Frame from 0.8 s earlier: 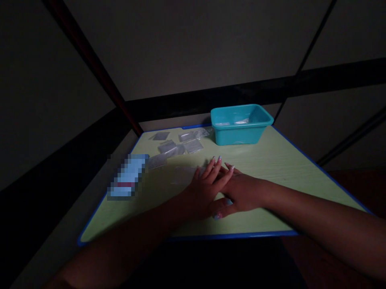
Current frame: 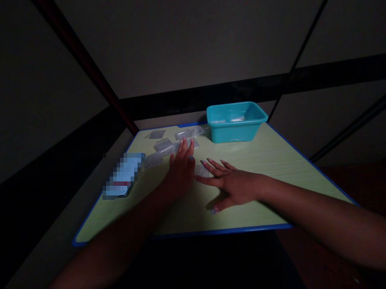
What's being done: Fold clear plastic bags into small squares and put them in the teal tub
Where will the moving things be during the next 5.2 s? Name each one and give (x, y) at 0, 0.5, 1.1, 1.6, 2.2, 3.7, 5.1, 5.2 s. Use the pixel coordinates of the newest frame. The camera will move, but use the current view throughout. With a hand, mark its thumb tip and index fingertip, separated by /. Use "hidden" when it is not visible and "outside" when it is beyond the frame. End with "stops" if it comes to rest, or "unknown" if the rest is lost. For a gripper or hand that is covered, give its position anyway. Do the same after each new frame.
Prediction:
clear plastic bag: (198, 171) (198, 174) (199, 174) (198, 173) (204, 166) (210, 163) (203, 166) (203, 166)
left hand: (196, 155)/(195, 141) (186, 150)/(195, 144) (194, 152)/(198, 147) (193, 154)/(198, 149) (207, 175)/(210, 158) (220, 179)/(209, 158) (199, 167)/(201, 161) (198, 168)/(202, 161)

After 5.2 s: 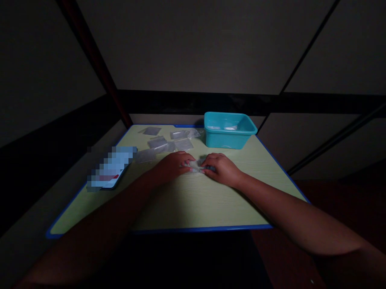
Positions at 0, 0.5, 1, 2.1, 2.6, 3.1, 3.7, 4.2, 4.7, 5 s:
clear plastic bag: (194, 167) (194, 169) (193, 169) (204, 168) (203, 168) (204, 165) (201, 160) (197, 163) stops
left hand: (190, 168)/(194, 162) (190, 164)/(190, 168) (187, 166)/(187, 170) (208, 178)/(201, 159) (208, 179)/(200, 159) (210, 180)/(201, 159) (212, 182)/(204, 160) (212, 179)/(205, 170) (209, 178)/(205, 166) (209, 179)/(206, 161)
right hand: (203, 171)/(202, 169) (202, 171)/(201, 171) (201, 173)/(198, 172) (208, 159)/(214, 160) (208, 160)/(208, 155) (205, 161)/(208, 154) (201, 156)/(201, 149) (200, 156)/(199, 151) (202, 163)/(203, 154) (203, 163)/(203, 156)

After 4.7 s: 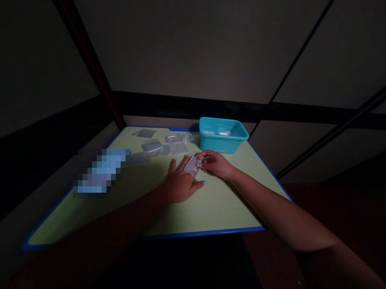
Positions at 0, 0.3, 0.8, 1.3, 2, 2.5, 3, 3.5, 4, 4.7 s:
left hand: (203, 182)/(199, 170) (203, 183)/(201, 165) (203, 183)/(202, 166) (192, 164)/(190, 163) (186, 163)/(182, 168) (191, 167)/(185, 170) (194, 167)/(187, 167) (184, 163)/(183, 165) (186, 166)/(184, 166) (184, 168)/(185, 164)
right hand: (197, 167)/(197, 158) (198, 167)/(197, 160) (198, 170)/(194, 160) (197, 171)/(198, 167) (196, 167)/(195, 164) (196, 169)/(200, 166) (197, 167)/(200, 166) (198, 168)/(199, 168) (196, 166)/(196, 167) (199, 165)/(193, 160)

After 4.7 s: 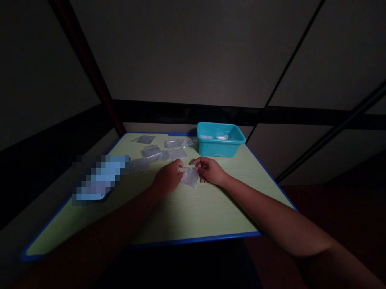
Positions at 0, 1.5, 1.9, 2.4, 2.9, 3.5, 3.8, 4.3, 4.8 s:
left hand: (183, 173)/(184, 169) (195, 201)/(190, 166) (199, 211)/(200, 174) (185, 180)/(186, 167) (190, 186)/(193, 172) (197, 193)/(199, 176) (191, 184)/(191, 171) (189, 187)/(184, 169) (187, 185)/(179, 169)
right hand: (198, 169)/(192, 165) (191, 203)/(187, 181) (193, 205)/(186, 185) (194, 209)/(185, 184) (194, 210)/(189, 190) (194, 212)/(189, 190) (195, 213)/(189, 188) stops

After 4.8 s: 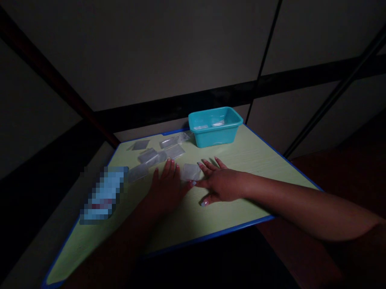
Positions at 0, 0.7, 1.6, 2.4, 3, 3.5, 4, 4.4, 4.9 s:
left hand: (190, 181)/(180, 167) (184, 172)/(188, 161) (184, 174)/(190, 162) (186, 168)/(184, 165) (191, 174)/(191, 156) (190, 172)/(192, 161) (186, 165)/(184, 166) (188, 165)/(184, 165) (191, 168)/(185, 166)
right hand: (203, 207)/(191, 183) (206, 177)/(207, 177) (197, 169)/(197, 170) (194, 165)/(198, 165) (197, 168)/(198, 168) (196, 171)/(193, 169) (195, 173)/(195, 164) (195, 169)/(195, 163) (193, 167)/(195, 162)

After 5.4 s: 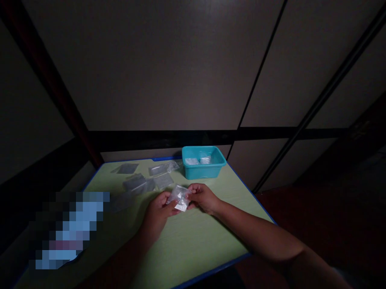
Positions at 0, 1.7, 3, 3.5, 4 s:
clear plastic bag: (180, 197) hidden (206, 158) stops
left hand: (181, 199)/(176, 199) (177, 194)/(174, 199) stops

